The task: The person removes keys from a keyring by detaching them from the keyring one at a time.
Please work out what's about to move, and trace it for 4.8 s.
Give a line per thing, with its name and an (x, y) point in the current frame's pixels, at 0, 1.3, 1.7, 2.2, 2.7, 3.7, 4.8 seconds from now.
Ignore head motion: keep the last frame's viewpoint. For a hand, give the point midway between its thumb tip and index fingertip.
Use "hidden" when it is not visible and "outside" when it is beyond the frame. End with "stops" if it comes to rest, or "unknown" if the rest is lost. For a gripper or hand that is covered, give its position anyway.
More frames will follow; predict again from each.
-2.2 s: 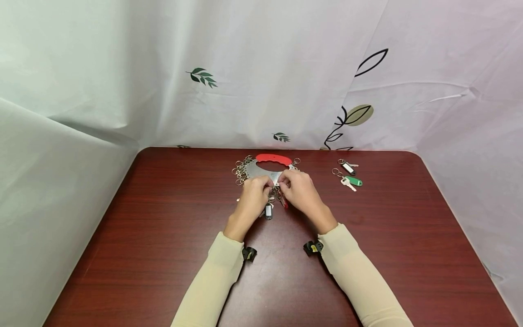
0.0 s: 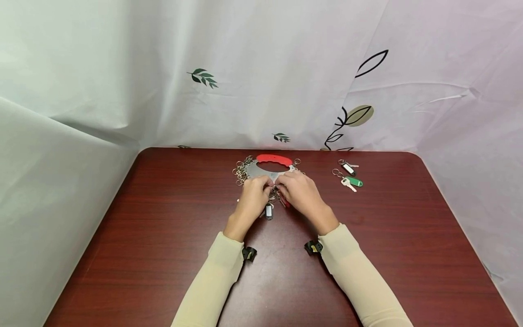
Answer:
right hand: (274, 186) (277, 184) (278, 183) (280, 182) (272, 185) (277, 185) (292, 172)

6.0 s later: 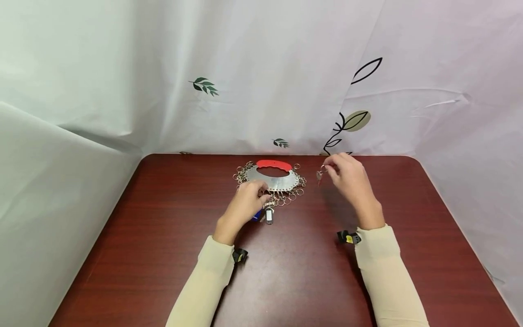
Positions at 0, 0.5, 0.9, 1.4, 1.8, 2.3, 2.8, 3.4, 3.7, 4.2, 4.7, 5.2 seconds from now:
key with red tag: (324, 173) (347, 182) (354, 185) (351, 186) hidden hidden hidden (346, 187) stops
left hand: (265, 194) (243, 195) (225, 200) (217, 202) (216, 205) (217, 209) (221, 207) (237, 208) (244, 209) (249, 208) (254, 204) (257, 211)
right hand: (325, 166) (352, 168) (363, 178) (352, 178) (335, 182) (331, 182) (307, 182) (271, 197) (266, 203) (265, 205) (267, 206) (270, 207)

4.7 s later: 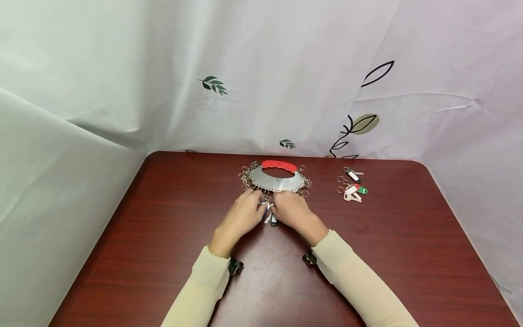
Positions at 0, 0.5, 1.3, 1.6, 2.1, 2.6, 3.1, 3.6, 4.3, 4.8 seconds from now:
key with black tag: (272, 217) (277, 217) (274, 211) (276, 208) (278, 212) (282, 212) (282, 211) (276, 210) stops
left hand: (260, 205) (262, 212) (266, 209) (268, 208) (270, 203) (269, 201) stops

